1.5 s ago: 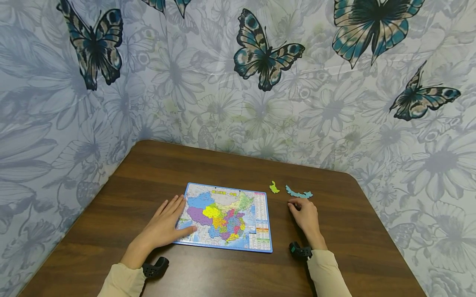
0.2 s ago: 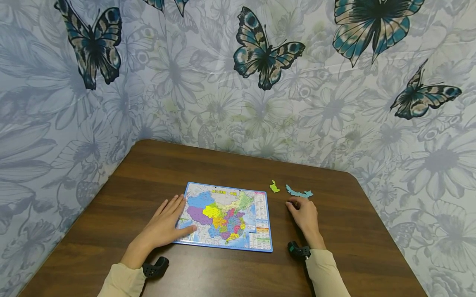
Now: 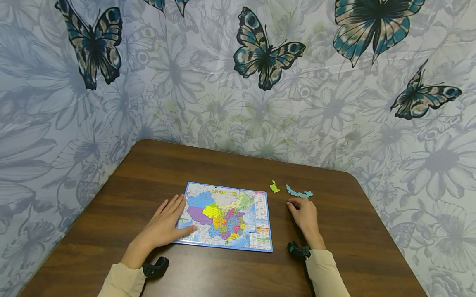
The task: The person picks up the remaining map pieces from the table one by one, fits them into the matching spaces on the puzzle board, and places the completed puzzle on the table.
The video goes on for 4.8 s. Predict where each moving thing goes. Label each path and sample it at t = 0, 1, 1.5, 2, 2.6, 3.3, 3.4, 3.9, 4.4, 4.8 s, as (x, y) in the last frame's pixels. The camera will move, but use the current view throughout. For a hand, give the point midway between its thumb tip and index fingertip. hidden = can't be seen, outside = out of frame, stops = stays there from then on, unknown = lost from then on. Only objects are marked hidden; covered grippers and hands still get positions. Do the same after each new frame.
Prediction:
tiny map puzzle piece: (288, 201) (285, 203) (282, 203) (276, 202) (261, 201) (243, 203) (239, 205) (228, 207) (222, 210) (223, 210)
right hand: (288, 203) (286, 206) (283, 206) (276, 204) (260, 203) (242, 206) (237, 208) (227, 210) (221, 214) (222, 212)

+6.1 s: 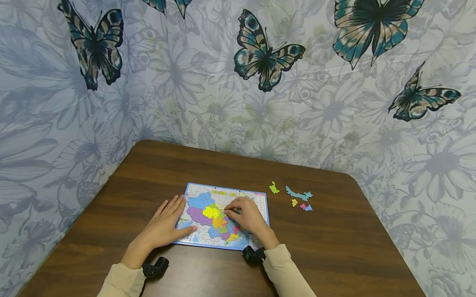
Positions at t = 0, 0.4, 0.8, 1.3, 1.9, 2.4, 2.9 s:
right hand: (223, 213) (224, 214) (232, 208) (251, 202) (272, 199) (287, 200) (295, 202)

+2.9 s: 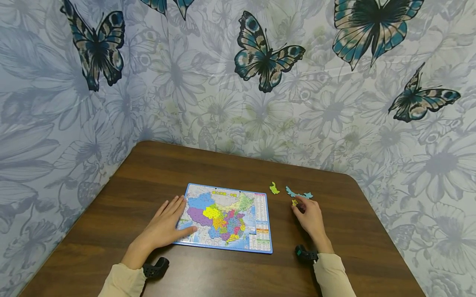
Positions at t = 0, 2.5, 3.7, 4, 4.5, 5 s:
small yellow map puzzle piece: (295, 203) (282, 201) (261, 205) (254, 206) (245, 207) (240, 209)
right hand: (295, 203) (282, 202) (260, 208) (253, 208) (245, 209) (238, 211)

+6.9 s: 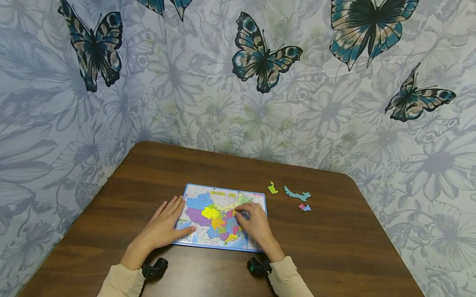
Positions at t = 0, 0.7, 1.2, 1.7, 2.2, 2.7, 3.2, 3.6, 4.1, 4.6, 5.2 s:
right hand: (234, 214) (233, 212) (234, 213) (251, 202) (273, 195) (290, 194) (302, 196) stops

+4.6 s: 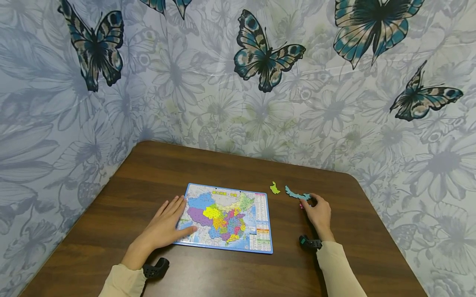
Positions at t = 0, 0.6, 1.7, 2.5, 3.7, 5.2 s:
long light blue map puzzle piece: (297, 196) (295, 196) (275, 191) (257, 195) (241, 200) (233, 207)
right hand: (308, 198) (306, 197) (286, 191) (269, 194) (251, 197) (238, 206)

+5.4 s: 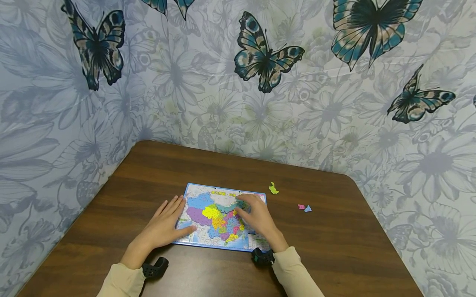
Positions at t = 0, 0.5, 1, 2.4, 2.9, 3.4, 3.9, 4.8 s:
right hand: (234, 206) (224, 211) (222, 211) (222, 211) (223, 209) (225, 208) (237, 203) (264, 192)

